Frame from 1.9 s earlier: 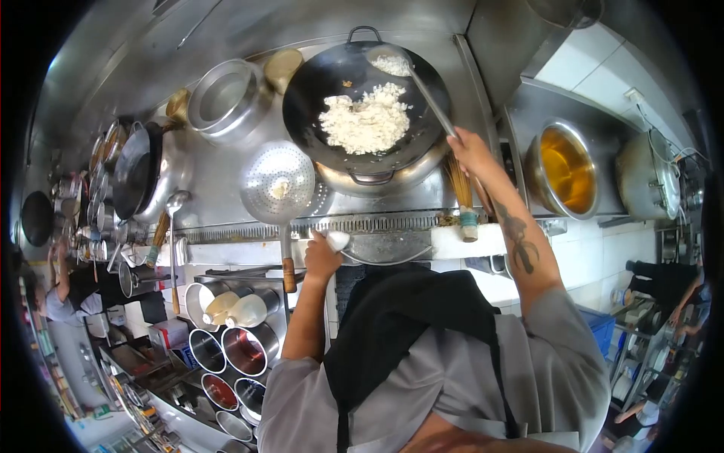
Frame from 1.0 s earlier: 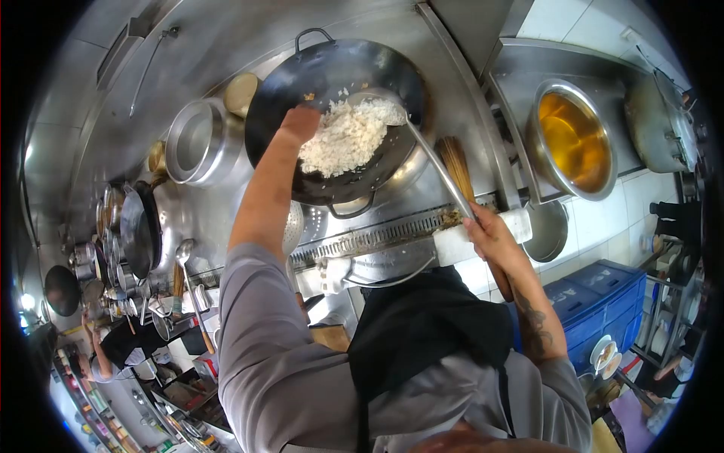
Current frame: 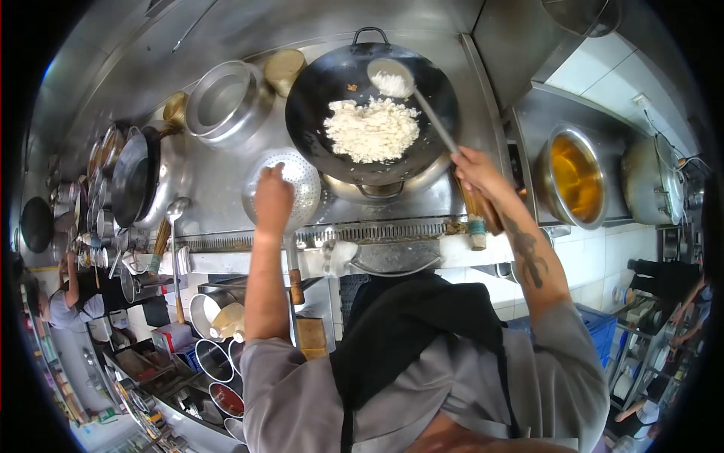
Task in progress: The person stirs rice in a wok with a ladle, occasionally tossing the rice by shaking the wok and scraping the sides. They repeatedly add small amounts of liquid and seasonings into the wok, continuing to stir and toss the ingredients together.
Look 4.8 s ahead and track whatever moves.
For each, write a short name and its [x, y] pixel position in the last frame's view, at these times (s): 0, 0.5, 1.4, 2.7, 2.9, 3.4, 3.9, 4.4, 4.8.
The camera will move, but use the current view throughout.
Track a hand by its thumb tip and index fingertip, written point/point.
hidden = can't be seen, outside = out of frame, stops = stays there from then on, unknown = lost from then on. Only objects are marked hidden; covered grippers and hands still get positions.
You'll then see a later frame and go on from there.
long steel ladle with wooden handle: [437, 125] [434, 164] [468, 179] [466, 166] [465, 177] [463, 180] [457, 176] [465, 176] [470, 177]
heap of fried rice: [372, 129] [365, 137] [379, 132] [377, 141] [378, 142] [383, 141] [385, 139] stops
left hand: [285, 182]/[283, 166] [350, 202]/[346, 197] [402, 135]/[402, 130] [330, 175]/[326, 167] [339, 164]/[335, 158] [357, 153]/[356, 149] [375, 143]/[374, 141] [388, 127]/[387, 126] [393, 126]/[389, 126]
right hand: [454, 158]/[449, 157] [469, 204]/[460, 204] [493, 230]/[486, 230] [489, 218]/[489, 199] [495, 235]/[487, 221] [484, 228]/[479, 214] [470, 211]/[465, 205] [481, 211]/[475, 211] [483, 209]/[478, 215]

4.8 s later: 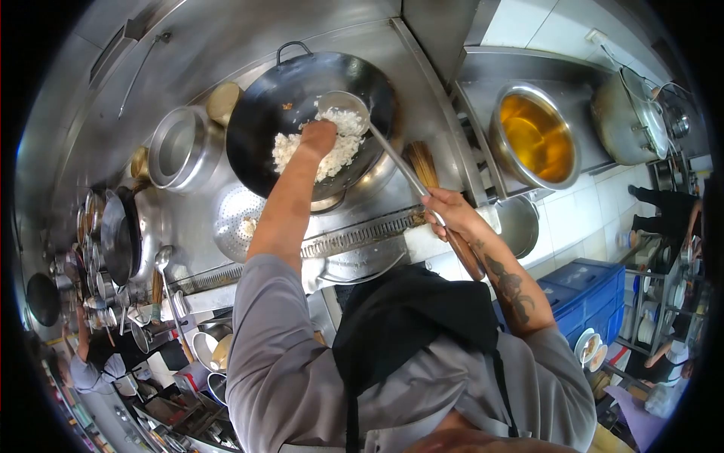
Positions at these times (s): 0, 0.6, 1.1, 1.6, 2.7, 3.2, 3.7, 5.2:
black wok: [311, 125] [311, 125] [311, 125] [311, 125] [311, 125] [311, 125] [314, 149] [306, 120]
long steel ladle with wooden handle: [404, 169] [399, 169] [367, 149] [362, 154] [381, 142] [337, 167] [372, 164] [364, 152]
white cloth: [312, 272] [312, 272] [312, 272] [312, 272] [295, 266] [325, 214] [335, 235] [314, 202]
heap of fried rice: [322, 149] [311, 154] [301, 155] [300, 158] [293, 161] [296, 162] [317, 179] [297, 151]
left hand: [329, 134]/[327, 135] [281, 192]/[281, 188] [278, 249]/[278, 246] [275, 237]/[275, 241] [306, 273]/[292, 259] [298, 201]/[320, 198] [329, 214]/[332, 214] [317, 190]/[316, 191]
right hand: [425, 199]/[423, 206] [451, 225]/[440, 209] [410, 192]/[410, 176] [398, 186]/[396, 168] [406, 166]/[408, 168] [369, 187]/[369, 185] [431, 197]/[425, 175] [389, 180]/[390, 178]

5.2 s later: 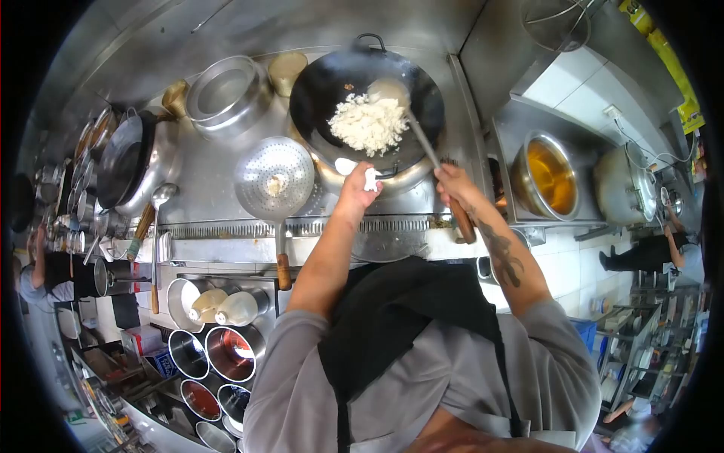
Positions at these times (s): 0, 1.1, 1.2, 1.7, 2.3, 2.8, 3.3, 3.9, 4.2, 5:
black wok: [366, 108] [370, 130] [370, 138] [370, 133] [368, 113] [365, 124] [378, 127] [372, 124] [368, 118] [359, 108]
long steel ladle with wooden handle: [424, 143] [426, 178] [432, 175] [427, 179] [446, 127] [428, 161] [432, 154] [426, 157] [446, 131] [433, 135]
white cloth: [362, 173] [368, 198] [369, 198] [363, 197] [351, 181] [364, 191] [364, 204] [361, 200] [356, 192] [360, 175]
heap of fried rice: [368, 122] [369, 129] [369, 137] [361, 138] [367, 118] [366, 135] [382, 120] [373, 129] [373, 118] [365, 124]
left hand: [370, 163]/[368, 164] [376, 179]/[379, 179] [374, 183]/[377, 184] [370, 185]/[371, 186] [358, 170]/[360, 173] [371, 178]/[369, 179] [376, 206]/[377, 207] [368, 198]/[370, 200] [360, 180]/[362, 182] [369, 166]/[367, 167]
right hand: [440, 171]/[437, 171] [480, 217]/[475, 197] [482, 212]/[476, 194] [494, 218]/[487, 198] [489, 186]/[493, 168] [468, 196]/[466, 179] [469, 190]/[467, 182] [468, 197]/[465, 185] [493, 191]/[493, 174] [443, 166]/[443, 166]

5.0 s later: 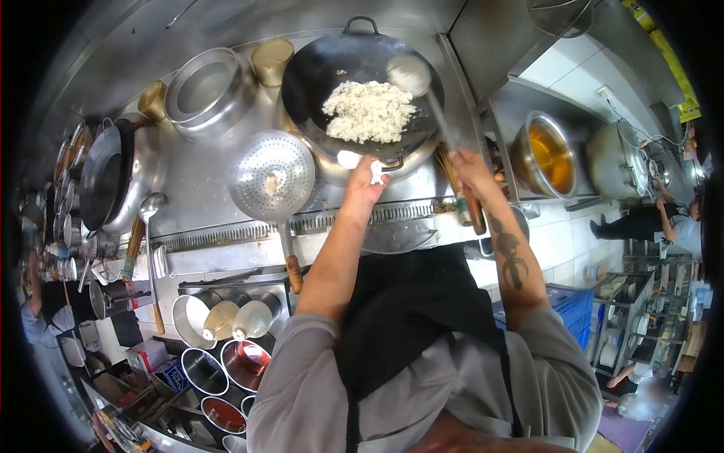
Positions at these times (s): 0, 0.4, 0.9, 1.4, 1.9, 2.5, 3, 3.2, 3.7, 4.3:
black wok: [362, 96] [362, 97] [371, 121] [383, 129] [371, 94] [368, 93] [369, 94] [376, 105] [398, 119] [403, 141]
long steel ladle with wooden handle: [441, 122] [415, 142] [436, 145] [450, 145] [433, 140] [441, 120] [433, 127] [438, 149] [456, 160] [506, 168]
white cloth: [369, 168] [368, 168] [375, 192] [378, 228] [366, 167] [367, 167] [367, 167] [379, 179] [385, 200] [373, 226]
heap of fried rice: [369, 112] [362, 119] [372, 137] [402, 90] [385, 116] [378, 110] [377, 116] [383, 124] [403, 115] [402, 139]
left hand: [375, 156]/[373, 158] [375, 158]/[374, 159] [381, 171]/[381, 172] [385, 218]/[389, 219] [374, 156]/[373, 158] [374, 156]/[373, 158] [374, 155]/[373, 157] [384, 166]/[383, 168] [397, 204]/[398, 204] [382, 212]/[382, 215]
right hand: [454, 154]/[452, 153] [455, 184]/[453, 173] [479, 187]/[476, 170] [492, 186]/[488, 175] [457, 164]/[453, 169] [459, 154]/[459, 146] [467, 172]/[463, 156] [478, 181]/[475, 166] [500, 204]/[494, 187] [512, 225]/[515, 205]

